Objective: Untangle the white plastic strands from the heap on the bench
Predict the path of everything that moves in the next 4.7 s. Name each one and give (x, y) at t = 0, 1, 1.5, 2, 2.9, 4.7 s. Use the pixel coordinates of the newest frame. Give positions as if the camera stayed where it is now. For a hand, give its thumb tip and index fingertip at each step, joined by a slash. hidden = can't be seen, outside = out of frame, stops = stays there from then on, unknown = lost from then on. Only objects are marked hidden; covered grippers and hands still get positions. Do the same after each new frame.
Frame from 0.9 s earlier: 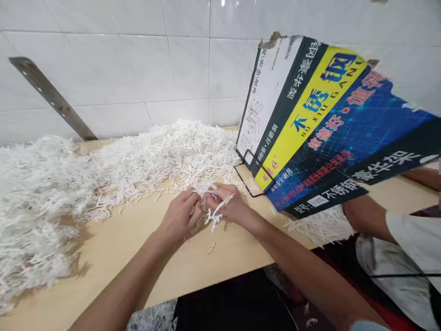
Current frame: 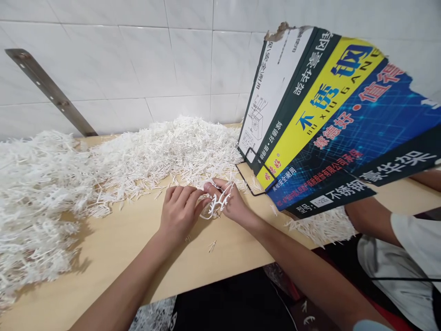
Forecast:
white plastic branched stem, mostly bare: (216, 202) (222, 198) (227, 224) outside hidden hidden
left hand: (206, 197)/(204, 195) (192, 193)/(190, 203) (166, 202)/(188, 190) outside (153, 274)/(142, 256) (68, 224)/(58, 203)
right hand: (203, 187)/(216, 196) (231, 167)/(229, 178) (248, 182)/(245, 204) outside (213, 175)/(211, 158) (181, 205)/(172, 180)

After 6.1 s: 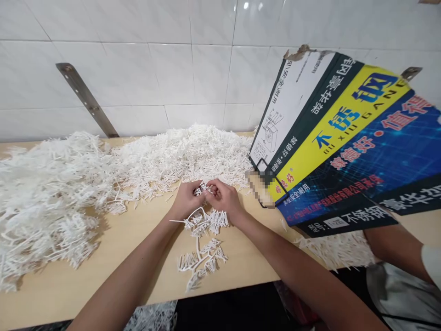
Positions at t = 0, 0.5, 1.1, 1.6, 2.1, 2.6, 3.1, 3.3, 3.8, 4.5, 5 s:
white plastic sprig with fringed strands: (203, 235) (205, 232) (204, 233) (204, 228) (203, 233) (203, 235) (203, 227) (203, 228) (195, 228) (198, 230) (199, 229)
left hand: (208, 190)/(201, 195) (214, 189)/(207, 186) (213, 189)/(205, 197) (212, 188)/(209, 194) (205, 195)/(203, 200) (207, 195)/(201, 201) (204, 186)/(206, 192) (205, 189)/(208, 194) (200, 185)/(194, 195) (208, 185)/(209, 187) (211, 187)/(209, 194)
right hand: (205, 191)/(206, 188) (217, 183)/(218, 189) (234, 175)/(236, 189) (219, 180)/(214, 178) (228, 174)/(223, 177) (238, 172)/(232, 183) (216, 183)/(211, 184) (217, 182)/(216, 189) (219, 184)/(215, 191) (219, 185)/(212, 181) (211, 190)/(213, 182)

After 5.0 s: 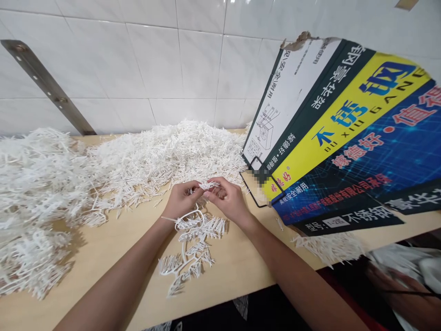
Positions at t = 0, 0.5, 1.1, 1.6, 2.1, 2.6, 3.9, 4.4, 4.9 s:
white plastic sprig with fringed strands: (193, 237) (191, 245) (187, 248) (187, 251) (188, 243) (184, 252) (193, 245) (188, 249) (189, 245)
left hand: (204, 190)/(202, 196) (211, 198)/(207, 206) (212, 193)/(209, 204) (211, 198)/(206, 207) (210, 188)/(207, 198) (211, 196)/(215, 198) (218, 195)/(217, 204) (213, 193)/(212, 202) (206, 185)/(212, 190)
right hand: (205, 192)/(206, 184) (214, 184)/(216, 197) (211, 185)/(208, 190) (225, 175)/(220, 181) (212, 185)/(206, 188) (235, 172)/(230, 183) (220, 183)/(221, 197) (218, 184)/(211, 177) (216, 182)/(210, 181)

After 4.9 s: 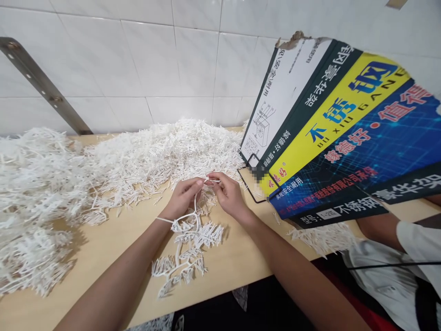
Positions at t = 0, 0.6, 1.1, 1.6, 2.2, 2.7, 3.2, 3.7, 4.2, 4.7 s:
white plastic sprig with fringed strands: (189, 239) (191, 228) (198, 231) (199, 229) (197, 233) (198, 234) (197, 242) (198, 234) stops
left hand: (204, 182)/(210, 187) (196, 191)/(200, 171) (212, 197)/(210, 175) (209, 182)/(203, 189) (212, 191)/(209, 195) (213, 191)/(208, 198) (215, 198)/(204, 205) (211, 186)/(205, 197) (210, 184)/(203, 196) (210, 188)/(200, 198)
right hand: (214, 179)/(209, 177) (221, 187)/(206, 165) (215, 184)/(210, 186) (213, 186)/(211, 182) (227, 172)/(225, 180) (207, 188)/(205, 188) (223, 174)/(221, 183) (208, 186)/(207, 190) (209, 188)/(205, 189) (211, 184)/(213, 190)

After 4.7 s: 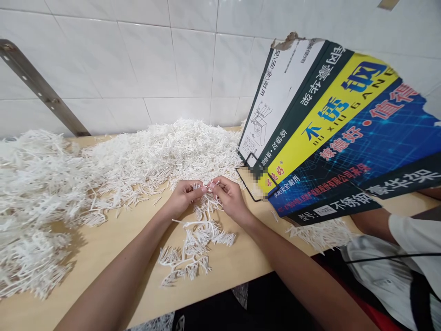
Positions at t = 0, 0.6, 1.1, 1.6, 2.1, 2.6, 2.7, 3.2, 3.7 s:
white plastic sprig with fringed strands: (196, 235) (196, 234) (196, 232) (197, 228) (194, 240) (196, 240) (196, 242) (196, 242) (198, 245)
left hand: (209, 188)/(199, 198) (199, 186)/(207, 185) (204, 194)/(207, 174) (208, 183)/(204, 191) (204, 182)/(195, 191) (210, 184)/(204, 197) (211, 185)/(208, 197) (213, 187)/(209, 195) (218, 197)/(216, 204)
right hand: (210, 184)/(213, 190) (212, 182)/(215, 189) (206, 193)/(207, 190) (206, 187)/(212, 185) (216, 183)/(212, 181) (206, 191)/(213, 194) (209, 187)/(214, 195) (221, 174)/(216, 177) (215, 180)/(214, 188)

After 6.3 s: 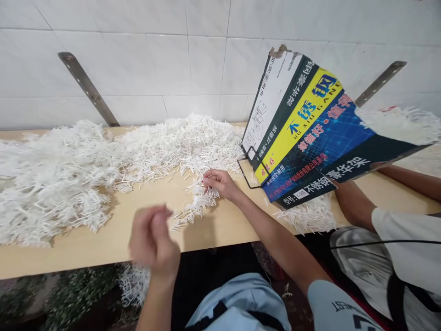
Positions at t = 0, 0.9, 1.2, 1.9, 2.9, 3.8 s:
white plastic sprig with fringed strands: (195, 200) (195, 222) (203, 277) (192, 269) (141, 229) (141, 229)
small tuft of white plastic strands: hidden hidden hidden hidden (204, 206) (192, 211)
right hand: (203, 180)/(204, 181) (207, 192)/(204, 189) (205, 254)/(189, 231) (218, 272)/(206, 232) (204, 205)/(203, 205) (195, 206)/(188, 198)

